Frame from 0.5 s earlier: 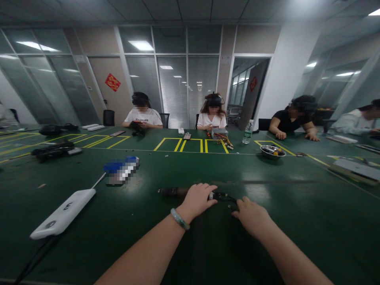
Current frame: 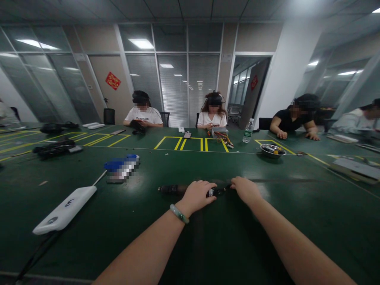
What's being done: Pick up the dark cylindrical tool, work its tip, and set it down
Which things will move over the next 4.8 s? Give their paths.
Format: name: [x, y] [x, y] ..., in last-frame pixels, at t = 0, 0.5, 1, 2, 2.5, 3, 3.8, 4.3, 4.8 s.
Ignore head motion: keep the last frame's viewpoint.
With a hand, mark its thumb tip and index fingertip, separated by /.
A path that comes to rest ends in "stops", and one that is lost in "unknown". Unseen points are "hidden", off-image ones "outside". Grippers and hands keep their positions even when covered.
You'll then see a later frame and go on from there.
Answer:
dark cylindrical electric screwdriver: [190, 190] [191, 190] [190, 190] [189, 190] [188, 190] [188, 190] [204, 187] [247, 189] [300, 191]
left hand: [217, 199]/[217, 186] [215, 197]/[216, 189] [217, 197]/[218, 195] [216, 197]/[218, 196] [217, 197]/[218, 195] [217, 196]/[217, 194] [214, 196]/[221, 195] [220, 206]/[222, 191] unknown
right hand: [234, 187]/[234, 189] [230, 197]/[230, 197] [225, 198]/[225, 198] [225, 198]/[225, 198] [224, 199]/[224, 199] [221, 197]/[219, 193] [235, 186]/[232, 185] unknown

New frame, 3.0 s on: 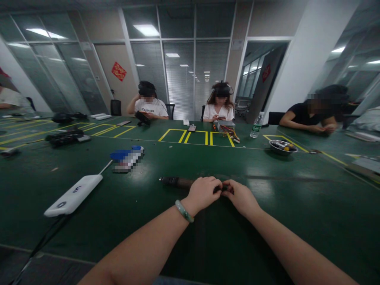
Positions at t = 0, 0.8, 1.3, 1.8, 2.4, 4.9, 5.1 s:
dark cylindrical electric screwdriver: [191, 184] [207, 181] [253, 186] [315, 192] [315, 192] hidden [264, 188]
left hand: [221, 192]/[221, 189] [218, 192]/[226, 191] [223, 202]/[226, 187] unknown
right hand: [225, 193]/[223, 188] [240, 183]/[237, 181] unknown

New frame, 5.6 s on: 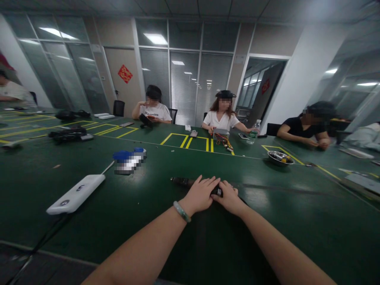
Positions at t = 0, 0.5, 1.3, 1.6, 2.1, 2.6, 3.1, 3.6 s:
dark cylindrical electric screwdriver: [197, 185] [203, 186] [201, 192] [204, 192] [203, 191] [200, 191] [203, 190] [196, 190]
left hand: [213, 196]/[221, 180] [220, 196]/[220, 183] [219, 199]/[219, 191] [220, 197]/[221, 195] stops
right hand: [213, 196]/[215, 186] [244, 210]/[246, 209] [228, 200]/[229, 199] [229, 198]/[229, 200] [225, 198]/[226, 199] [225, 197]/[226, 197] [225, 198]/[225, 195] [222, 196]/[220, 194]

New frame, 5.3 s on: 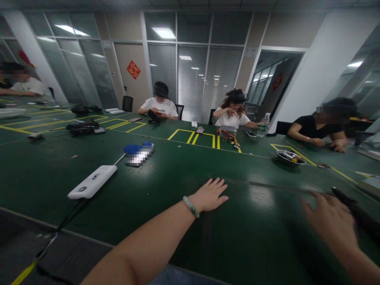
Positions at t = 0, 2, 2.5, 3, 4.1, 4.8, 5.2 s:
dark cylindrical electric screwdriver: [363, 215] [363, 215] hidden hidden [205, 177] [203, 181] [200, 183]
left hand: [228, 198]/[228, 186] [228, 199]/[231, 188] [228, 199]/[230, 188] [230, 200]/[231, 180] [226, 188]/[226, 178] [227, 193]/[229, 182] [223, 193]/[225, 187]

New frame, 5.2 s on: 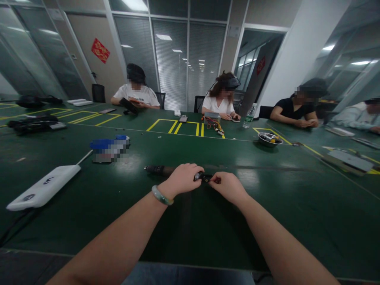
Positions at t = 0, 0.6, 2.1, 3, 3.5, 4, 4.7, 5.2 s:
dark cylindrical electric screwdriver: [177, 173] [177, 172] [176, 172] [187, 171] [243, 179] [309, 188] stops
left hand: [202, 179]/[205, 173] [205, 179]/[205, 177] [206, 179]/[205, 176] [202, 180]/[210, 172] [206, 185]/[207, 172] stops
right hand: [212, 183]/[213, 184] [212, 181]/[211, 181] [210, 179]/[207, 176] [225, 172]/[224, 171] unknown

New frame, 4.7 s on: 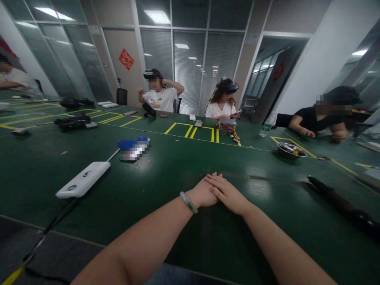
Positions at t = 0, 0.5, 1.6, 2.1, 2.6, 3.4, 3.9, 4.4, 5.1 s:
dark cylindrical electric screwdriver: [344, 206] [344, 206] [344, 206] [344, 206] [258, 179] [204, 175] [202, 179] stops
left hand: [223, 195]/[230, 185] [225, 195]/[230, 183] [228, 194]/[229, 180] [229, 194]/[228, 180] [230, 195]/[230, 173] [224, 183]/[224, 172] [214, 188]/[215, 178] [222, 184]/[221, 180] [221, 184]/[222, 182]
right hand: [213, 190]/[206, 179] [213, 188]/[206, 179] [289, 188]/[304, 179] [356, 220]/[379, 220] [274, 191]/[277, 182] [244, 197]/[245, 194] [242, 179]/[239, 174] [236, 190]/[234, 187] [231, 189]/[229, 188]

